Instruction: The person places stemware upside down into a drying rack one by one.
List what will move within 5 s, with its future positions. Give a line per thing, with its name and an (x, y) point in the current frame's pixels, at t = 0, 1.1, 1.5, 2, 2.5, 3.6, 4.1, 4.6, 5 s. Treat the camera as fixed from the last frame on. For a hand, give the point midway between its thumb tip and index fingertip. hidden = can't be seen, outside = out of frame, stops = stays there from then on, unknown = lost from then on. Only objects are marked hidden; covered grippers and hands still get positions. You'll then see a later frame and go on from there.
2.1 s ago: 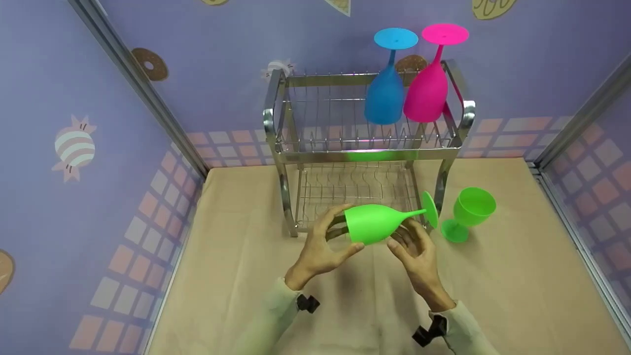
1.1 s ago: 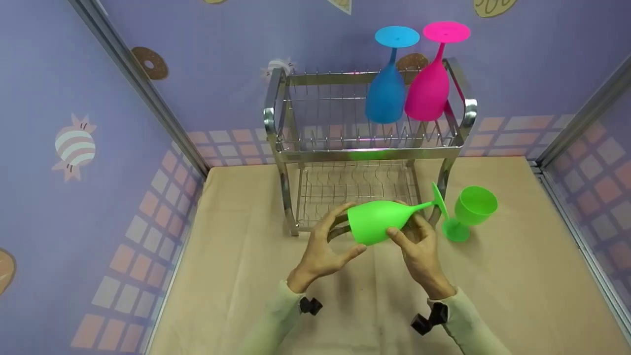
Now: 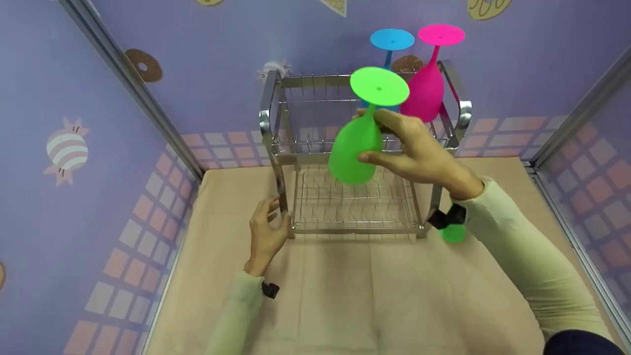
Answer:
green plastic wine glass: (361, 138) (334, 79) (334, 80) (335, 87) (337, 87) stops
right hand: (355, 136) (323, 75) (326, 73) (329, 79) (331, 76) (394, 96) (448, 140) (490, 172) (491, 200)

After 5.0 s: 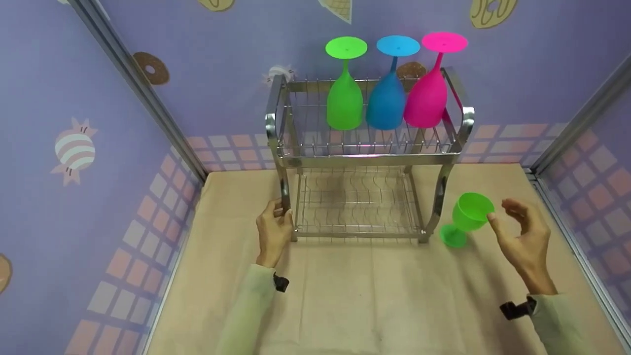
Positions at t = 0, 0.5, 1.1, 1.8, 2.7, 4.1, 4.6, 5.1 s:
green plastic wine glass: (469, 217) (469, 217) (472, 216) (478, 215) (483, 228) (425, 232) (410, 235) (397, 233)
left hand: (286, 202) (286, 204) (286, 204) (286, 204) (285, 208) (349, 224) (361, 226) (370, 227)
right hand: (493, 204) (478, 223) (467, 218) (467, 216) (462, 220) (410, 227) (399, 228) (389, 228)

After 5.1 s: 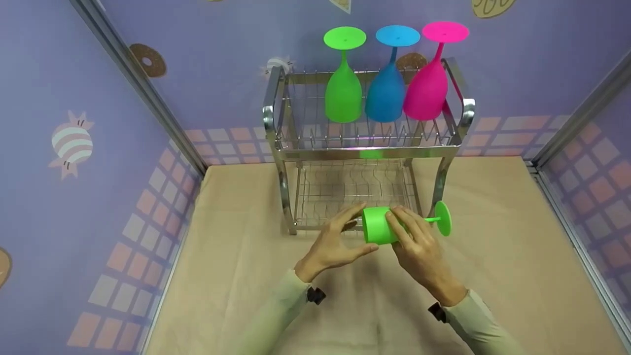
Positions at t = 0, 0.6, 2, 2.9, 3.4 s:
green plastic wine glass: (391, 224) (386, 222) (388, 216) (384, 196) (370, 153)
left hand: (369, 220) (365, 217) (363, 214) (322, 204) (285, 197)
right hand: (388, 221) (385, 225) (389, 210) (387, 186) (369, 144)

